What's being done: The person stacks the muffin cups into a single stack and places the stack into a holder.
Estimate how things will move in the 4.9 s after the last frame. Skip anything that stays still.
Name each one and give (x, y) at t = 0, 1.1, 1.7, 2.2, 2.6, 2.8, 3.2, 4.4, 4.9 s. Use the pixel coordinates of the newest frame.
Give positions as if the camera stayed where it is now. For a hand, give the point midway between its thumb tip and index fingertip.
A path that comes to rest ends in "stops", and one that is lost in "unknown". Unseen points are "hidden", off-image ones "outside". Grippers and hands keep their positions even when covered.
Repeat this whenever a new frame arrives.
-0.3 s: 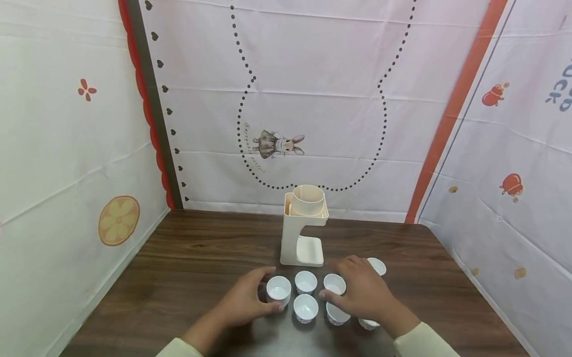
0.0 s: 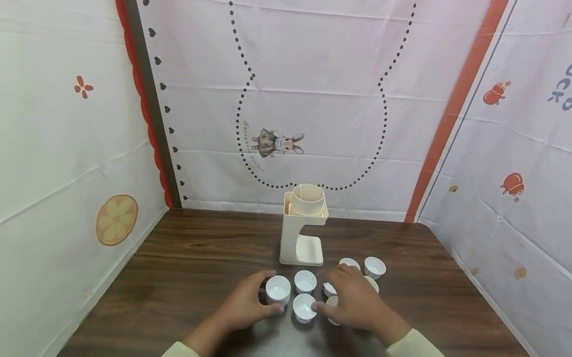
white muffin cup: (304, 308) (305, 308) (311, 293) (308, 282) (297, 281) (294, 281) (287, 284) (284, 290) (284, 289)
right hand: (312, 292) (299, 311) (306, 294) (302, 282) (292, 282) (289, 282) (282, 285) (281, 289) (296, 282)

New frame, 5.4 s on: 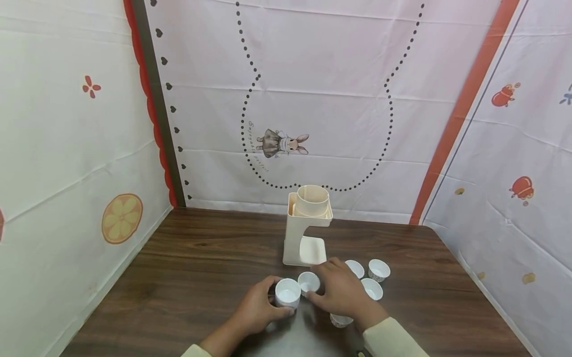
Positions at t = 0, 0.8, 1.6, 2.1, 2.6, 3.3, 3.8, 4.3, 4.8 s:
white muffin cup: (308, 283) (309, 283) (310, 270) (307, 270) (295, 278) (289, 288) stops
right hand: (306, 283) (304, 284) (305, 272) (302, 272) (290, 281) (286, 291) (285, 294) (292, 286) (312, 280)

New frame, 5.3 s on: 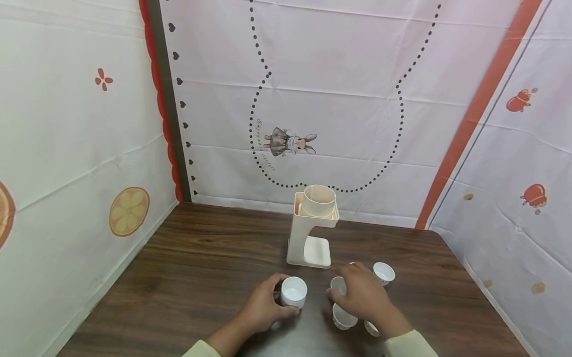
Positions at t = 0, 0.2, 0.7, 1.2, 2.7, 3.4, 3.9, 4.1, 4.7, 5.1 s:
white muffin cup: (338, 287) (339, 286) (340, 287) (341, 287) (328, 279) (319, 277) (307, 280) (303, 281) (296, 285) (296, 289)
right hand: (328, 282) (330, 284) (335, 287) (336, 289) (322, 279) (311, 278) (301, 280) (296, 281) (289, 283) (290, 289)

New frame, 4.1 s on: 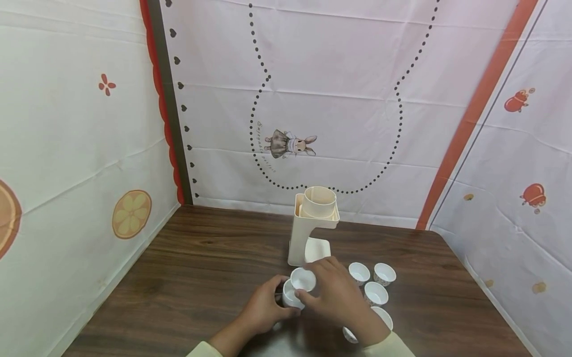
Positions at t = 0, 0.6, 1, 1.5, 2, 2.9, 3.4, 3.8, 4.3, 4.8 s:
white muffin cup: (303, 280) (296, 284) (296, 289) stops
white muffin cup: (349, 335) (349, 335) (349, 335) (349, 335) (349, 335) (349, 335) (352, 320) (353, 321) (354, 320) (349, 306)
right hand: (297, 282) (291, 284) (291, 290) (293, 290) (309, 294) (333, 306) (342, 314) (347, 327) (347, 325) (344, 310)

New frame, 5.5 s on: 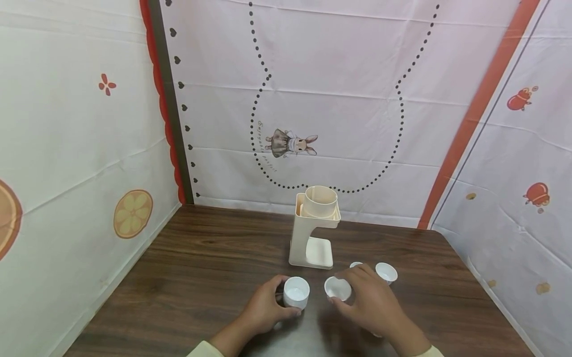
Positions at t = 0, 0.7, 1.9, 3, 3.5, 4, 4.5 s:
white muffin cup: (338, 290) (324, 280) (297, 282) (297, 289) stops
right hand: (331, 292) (316, 283) (292, 283) (290, 291) (295, 284) (313, 274) (328, 268)

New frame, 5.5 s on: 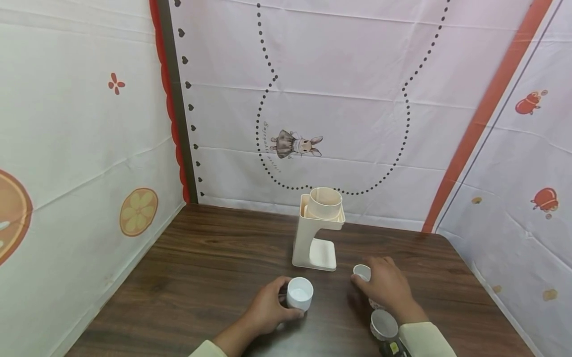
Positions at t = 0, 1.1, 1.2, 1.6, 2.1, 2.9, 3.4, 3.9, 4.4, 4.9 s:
white muffin cup: (362, 274) (361, 273) (362, 273) (360, 270) (354, 267) (342, 267) (334, 270) (326, 272) (316, 274) (312, 277)
right hand: (357, 271) (358, 274) (357, 274) (354, 271) (348, 267) (334, 269) (326, 270) (318, 273) (310, 277) (304, 281)

